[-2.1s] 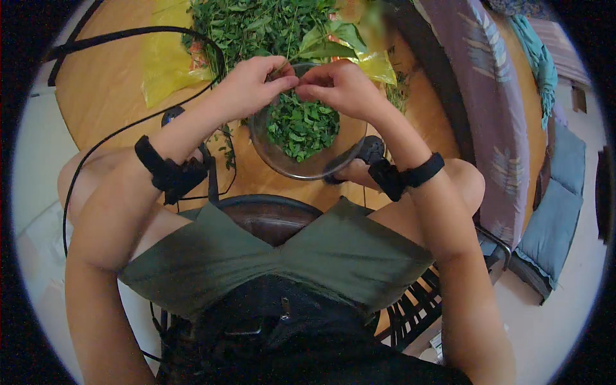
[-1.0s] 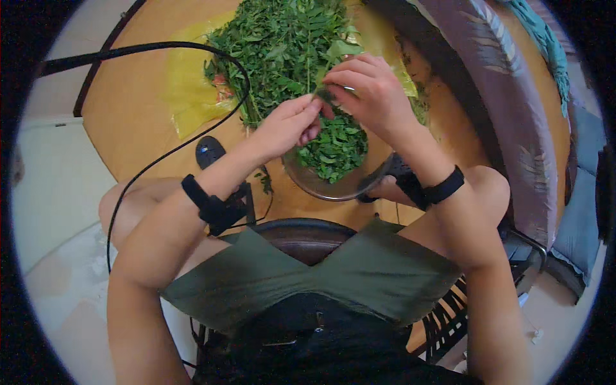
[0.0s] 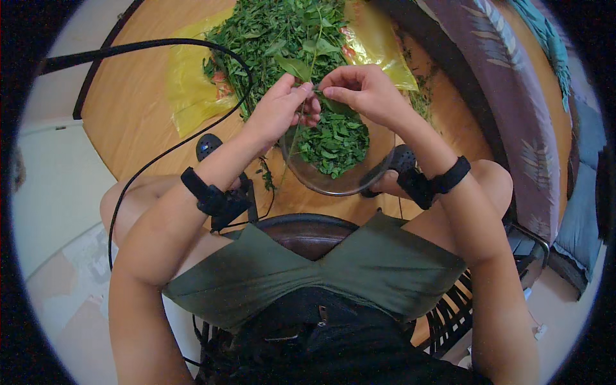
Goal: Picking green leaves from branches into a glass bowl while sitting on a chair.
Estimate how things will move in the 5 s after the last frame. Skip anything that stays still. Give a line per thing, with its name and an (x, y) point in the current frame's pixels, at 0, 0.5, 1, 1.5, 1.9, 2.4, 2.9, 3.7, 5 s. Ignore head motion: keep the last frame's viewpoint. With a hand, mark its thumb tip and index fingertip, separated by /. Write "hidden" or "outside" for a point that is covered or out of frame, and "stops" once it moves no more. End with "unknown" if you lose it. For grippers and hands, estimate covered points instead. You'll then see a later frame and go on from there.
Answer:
leafy green branch: (310, 69) (309, 52) (300, 68) (289, 69) (291, 54) (295, 67) (296, 74) (297, 71) (288, 66)
left hand: (311, 83)/(311, 91) (323, 78)/(320, 83) (308, 94)/(305, 99) (302, 96)/(300, 102) (314, 77)/(313, 91) (318, 92)/(316, 101) (317, 92)/(314, 102) (316, 86)/(312, 92) (311, 79)/(307, 84)
right hand: (327, 94)/(323, 91) (333, 86)/(329, 83) (318, 96)/(320, 92) (312, 106)/(314, 99) (319, 92)/(322, 90) (324, 105)/(327, 100) (322, 111)/(332, 110) (323, 98)/(326, 97) (316, 97)/(317, 93)

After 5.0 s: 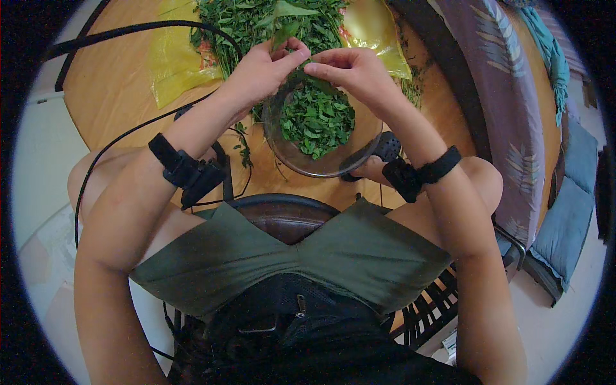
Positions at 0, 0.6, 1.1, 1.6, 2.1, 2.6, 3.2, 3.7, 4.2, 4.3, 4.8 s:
leafy green branch: (284, 35) (279, 31) (285, 38) (288, 39) (305, 50) (311, 56) (312, 53) (299, 46) (299, 45) (300, 43) (293, 41)
left hand: (307, 51)/(302, 56) (303, 53)/(298, 55) (298, 66)/(294, 66) (318, 70)/(313, 69) (299, 85)/(303, 79) (301, 109)/(315, 96) (315, 73)/(313, 75) (317, 71)/(315, 70) (320, 67)/(316, 70) (319, 64)/(316, 68) (312, 63)/(310, 66)
right hand: (310, 71)/(311, 68) (327, 93)/(332, 91) (334, 100)/(339, 95) (316, 82)/(322, 83) (414, 104)/(425, 113) (318, 75)/(326, 59) (327, 73)/(326, 73) (331, 68)/(328, 66) (327, 68)/(323, 70) (328, 65)/(323, 66) (330, 58)/(327, 61)

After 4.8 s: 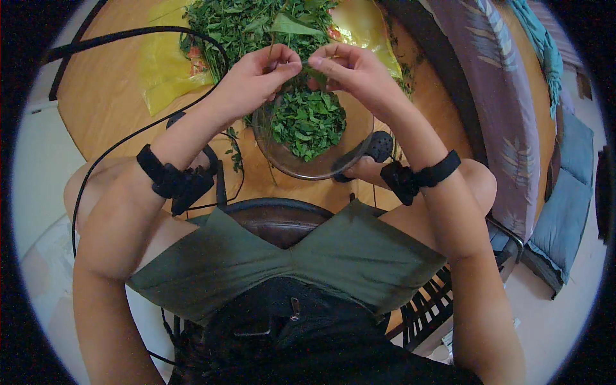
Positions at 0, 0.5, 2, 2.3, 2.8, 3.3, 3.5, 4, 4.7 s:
leafy green branch: (278, 44) (282, 52) (281, 44) (284, 48) (282, 70) (295, 61) (293, 61) (265, 63) (294, 65)
left hand: (297, 66)/(296, 69) (304, 80)/(300, 83) (290, 78)/(286, 82) (294, 78)/(290, 82) (277, 90)/(279, 89) (290, 77)/(288, 80) (290, 78)/(289, 83) (266, 76)/(269, 76) (299, 90)/(298, 87)
right hand: (315, 60)/(314, 63) (311, 87)/(312, 86) (319, 92)/(312, 81) (321, 89)/(318, 82) (295, 97)/(295, 90) (403, 89)/(406, 88) (426, 87)/(432, 94) (321, 84)/(333, 86) (321, 68)/(324, 52)

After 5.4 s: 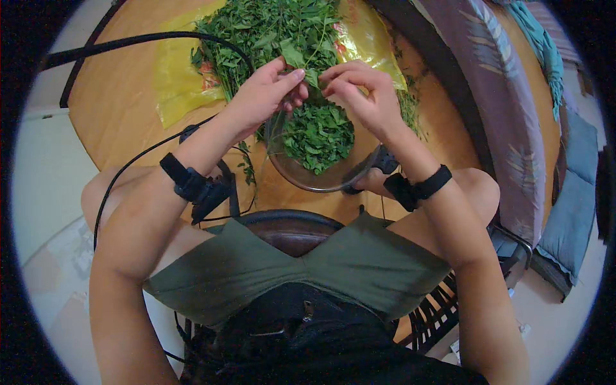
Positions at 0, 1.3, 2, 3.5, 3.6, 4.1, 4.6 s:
leafy green branch: (295, 65) (304, 79) (305, 78) (306, 78) (307, 80) (310, 70) (304, 65)
left hand: (303, 71)/(306, 75) (307, 88)/(309, 90) (306, 89)/(305, 92) (309, 93)/(302, 97) (308, 97)/(303, 97) (314, 85)/(317, 82) (307, 78)/(307, 80)
right hand: (331, 87)/(331, 79) (313, 97)/(315, 97) (314, 106)/(321, 108) (318, 95)/(317, 88) (319, 95)/(319, 89) (321, 81)/(321, 79) (319, 86)/(319, 84)

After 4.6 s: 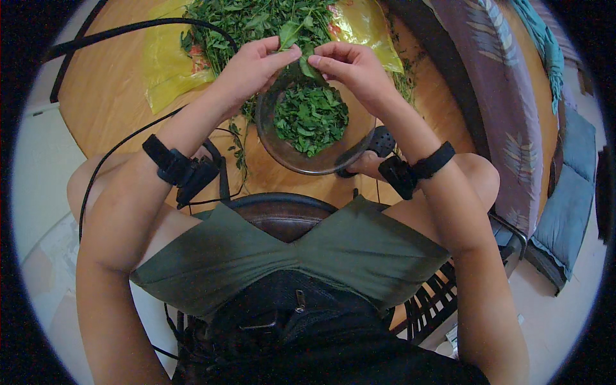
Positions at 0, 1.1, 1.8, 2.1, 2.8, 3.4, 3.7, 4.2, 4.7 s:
leafy green branch: (295, 40) (291, 43) (295, 48) (294, 49) (292, 44) (294, 47) (287, 39) (298, 54) (298, 64)
left hand: (299, 53)/(299, 56) (295, 53)/(295, 55) (296, 59)/(296, 62) (299, 60)/(295, 65) (297, 53)/(296, 62) (299, 58)/(291, 65) (293, 48)/(286, 59) (302, 74)/(304, 79) (293, 80)/(292, 90)
right hand: (312, 62)/(311, 60) (323, 67)/(324, 63) (324, 71)/(326, 72) (320, 66)/(328, 72) (314, 61)/(312, 60) (309, 75)/(313, 69) (312, 95)/(315, 83) (314, 64)/(314, 46) (300, 79)/(305, 60)

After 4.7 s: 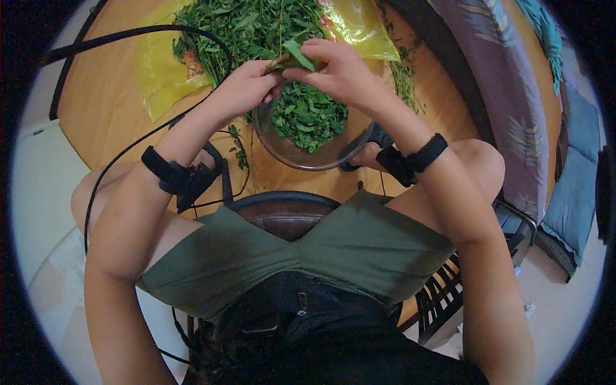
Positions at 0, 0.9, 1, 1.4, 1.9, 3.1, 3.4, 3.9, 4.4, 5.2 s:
leafy green branch: (287, 60) (273, 53) (277, 53) (281, 53) (280, 52) (281, 53) (280, 48) (279, 45) stops
left hand: (284, 76)/(283, 86) (275, 54)/(274, 60) (280, 57)/(280, 64) (290, 59)/(291, 70) (283, 60)/(286, 67) (277, 56)/(280, 63) (287, 53)/(285, 59) (284, 52)/(281, 59) (288, 58)/(284, 58) (290, 67)/(283, 68)
right hand: (290, 75)/(294, 55) (286, 97)/(311, 99) (284, 82)/(303, 82) (296, 64)/(300, 60) (294, 62)/(296, 61) (298, 73)/(307, 71) (299, 66)/(307, 67) (303, 77)/(305, 71) (296, 73)/(301, 70) (299, 72)/(298, 67)

